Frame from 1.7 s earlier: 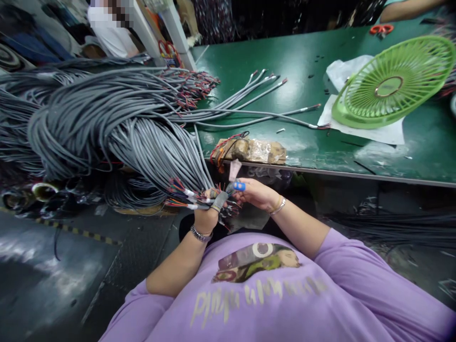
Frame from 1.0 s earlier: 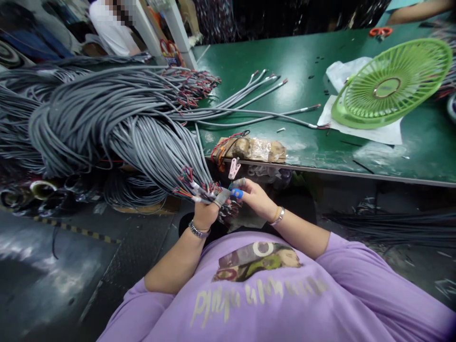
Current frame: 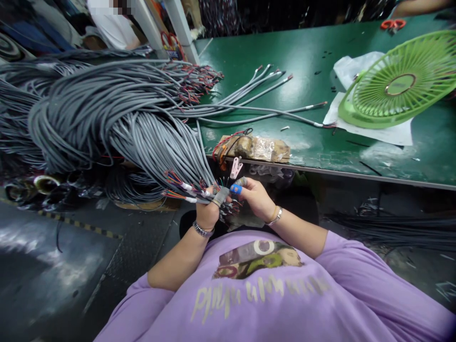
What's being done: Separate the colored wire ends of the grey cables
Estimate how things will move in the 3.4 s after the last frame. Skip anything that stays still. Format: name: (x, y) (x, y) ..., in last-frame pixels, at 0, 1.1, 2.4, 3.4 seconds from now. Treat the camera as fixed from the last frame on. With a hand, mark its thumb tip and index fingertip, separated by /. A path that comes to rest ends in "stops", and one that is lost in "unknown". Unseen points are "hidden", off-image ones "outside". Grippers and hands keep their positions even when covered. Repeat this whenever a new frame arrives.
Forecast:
bunch of grey cables with colored wire ends: (202, 193) (204, 179) (207, 185) (202, 192)
right hand: (230, 188)/(236, 190) (242, 153)/(231, 167) (241, 153)/(232, 166) (243, 160)/(237, 170)

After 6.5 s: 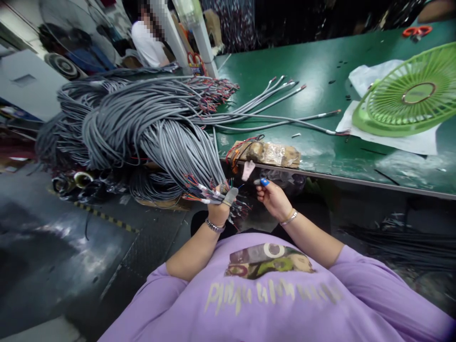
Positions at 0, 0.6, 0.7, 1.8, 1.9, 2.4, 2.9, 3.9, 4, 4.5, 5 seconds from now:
bunch of grey cables with colored wire ends: (211, 194) (198, 192) (195, 191) (185, 204) (186, 205) (200, 215) (199, 217) (214, 205) (215, 204) (224, 195) (232, 199)
left hand: (236, 189)/(233, 194) (226, 188)/(231, 185) (222, 184)/(228, 184) (206, 192)/(212, 183) (204, 194)/(210, 182) (231, 210)/(225, 185) (226, 204)/(224, 191) (239, 204)/(242, 191) (239, 202)/(242, 191) (236, 199)/(238, 199) (243, 208)/(239, 210)
right hand: (262, 179)/(261, 185) (279, 182)/(278, 186) (276, 184)/(273, 187) (232, 205)/(228, 200) (230, 206)/(224, 201) (226, 207)/(223, 205) (232, 211)/(226, 203) (234, 206)/(235, 205) (233, 205)/(234, 202) (241, 198)/(245, 196) (241, 202)/(247, 201)

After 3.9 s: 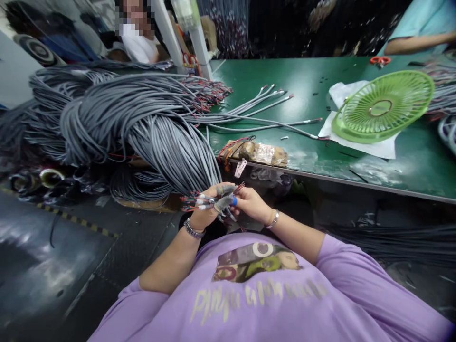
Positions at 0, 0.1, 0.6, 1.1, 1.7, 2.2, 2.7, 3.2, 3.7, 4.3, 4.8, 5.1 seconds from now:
bunch of grey cables with colored wire ends: (207, 199) (207, 199) (216, 190) (224, 194) (214, 189) (209, 182) (207, 184) (212, 181) (217, 180) (208, 178) (216, 181) (220, 184)
left hand: (231, 198)/(234, 186) (231, 197)/(234, 187) (228, 195)/(229, 195) (234, 203)/(231, 205) (237, 199)/(234, 201) (234, 186)/(233, 190) (232, 188)/(230, 193) (238, 186)/(235, 192) (240, 186)/(237, 194) (232, 193)/(227, 197) (235, 199)/(228, 203) (238, 202)/(228, 205)
right hand: (226, 199)/(227, 200) (226, 199)/(226, 198) (233, 193)/(236, 192) (233, 196)/(238, 196) (231, 190)/(235, 190) (235, 187)/(241, 189) (249, 180)/(246, 184) (245, 156)/(234, 168) (246, 155)/(236, 166) (241, 174)/(233, 176) (236, 190)/(237, 190) (235, 190)/(237, 191)

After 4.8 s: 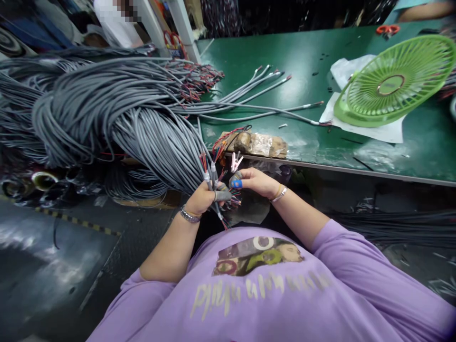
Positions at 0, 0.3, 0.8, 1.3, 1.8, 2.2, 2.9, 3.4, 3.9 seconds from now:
bunch of grey cables with colored wire ends: (211, 178) (215, 181) (214, 184) (206, 178) (208, 175) (206, 179) (220, 187) (214, 188) (205, 187)
left hand: (232, 195)/(225, 201) (235, 199)/(225, 202) (237, 196)/(226, 205) (234, 182)/(231, 192) (236, 177)/(232, 190) (234, 183)/(230, 193) (241, 195)/(235, 199) (237, 193)/(235, 200) (229, 185)/(230, 195)
right hand: (233, 186)/(233, 186) (231, 186)/(234, 187) (230, 186)/(234, 188) (244, 151)/(234, 165) (242, 144)/(233, 160) (241, 154)/(232, 173) (227, 183)/(232, 185) (230, 187)/(235, 186) (230, 183)/(233, 183)

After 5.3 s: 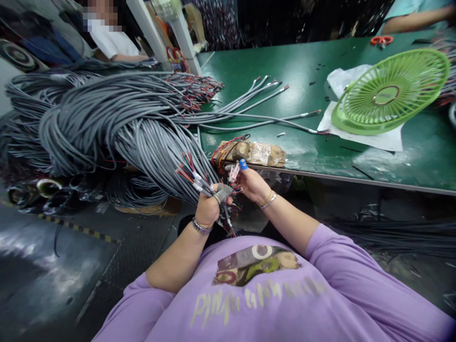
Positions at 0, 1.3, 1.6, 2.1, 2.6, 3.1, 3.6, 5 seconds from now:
bunch of grey cables with colored wire ends: (202, 184) (206, 187) (207, 189) (201, 193) (202, 191) (201, 195) (206, 191) (220, 204)
left hand: (231, 188)/(229, 196) (231, 186)/(231, 195) (231, 187)/(231, 197) (227, 187)/(227, 193) (227, 185)/(228, 195) (225, 189)/(226, 198) (227, 186)/(227, 193) (234, 206)/(228, 210)
right hand: (239, 156)/(228, 170) (241, 155)/(228, 172) (243, 155)/(229, 169) (238, 163)/(232, 171) (240, 157)/(229, 168) (243, 159)/(228, 171) (240, 159)/(230, 172) (228, 198)/(233, 201)

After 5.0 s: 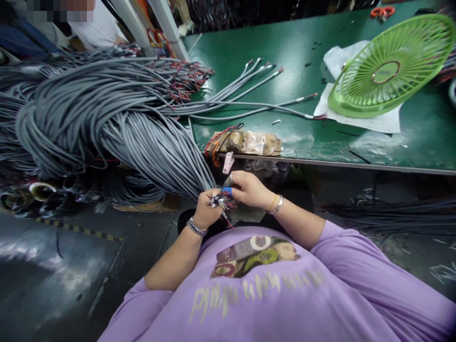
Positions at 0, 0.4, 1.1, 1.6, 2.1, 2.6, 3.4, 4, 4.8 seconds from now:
bunch of grey cables with colored wire ends: (217, 198) (204, 190) (195, 193) (199, 193) (197, 192) (195, 190) (201, 179) (199, 187) (201, 182)
left hand: (231, 199)/(225, 202) (229, 187)/(228, 193) (221, 187)/(224, 193) (224, 187)/(225, 192) (222, 186)/(224, 193) (219, 184)/(221, 190) (229, 180)/(228, 190) stops
right hand: (224, 191)/(230, 194) (230, 186)/(232, 185) (224, 184)/(228, 185) (219, 182)/(226, 183) (222, 183)/(228, 183) (234, 173)/(240, 176) (235, 145)/(225, 164) (238, 148)/(222, 164) (235, 148)/(225, 160)

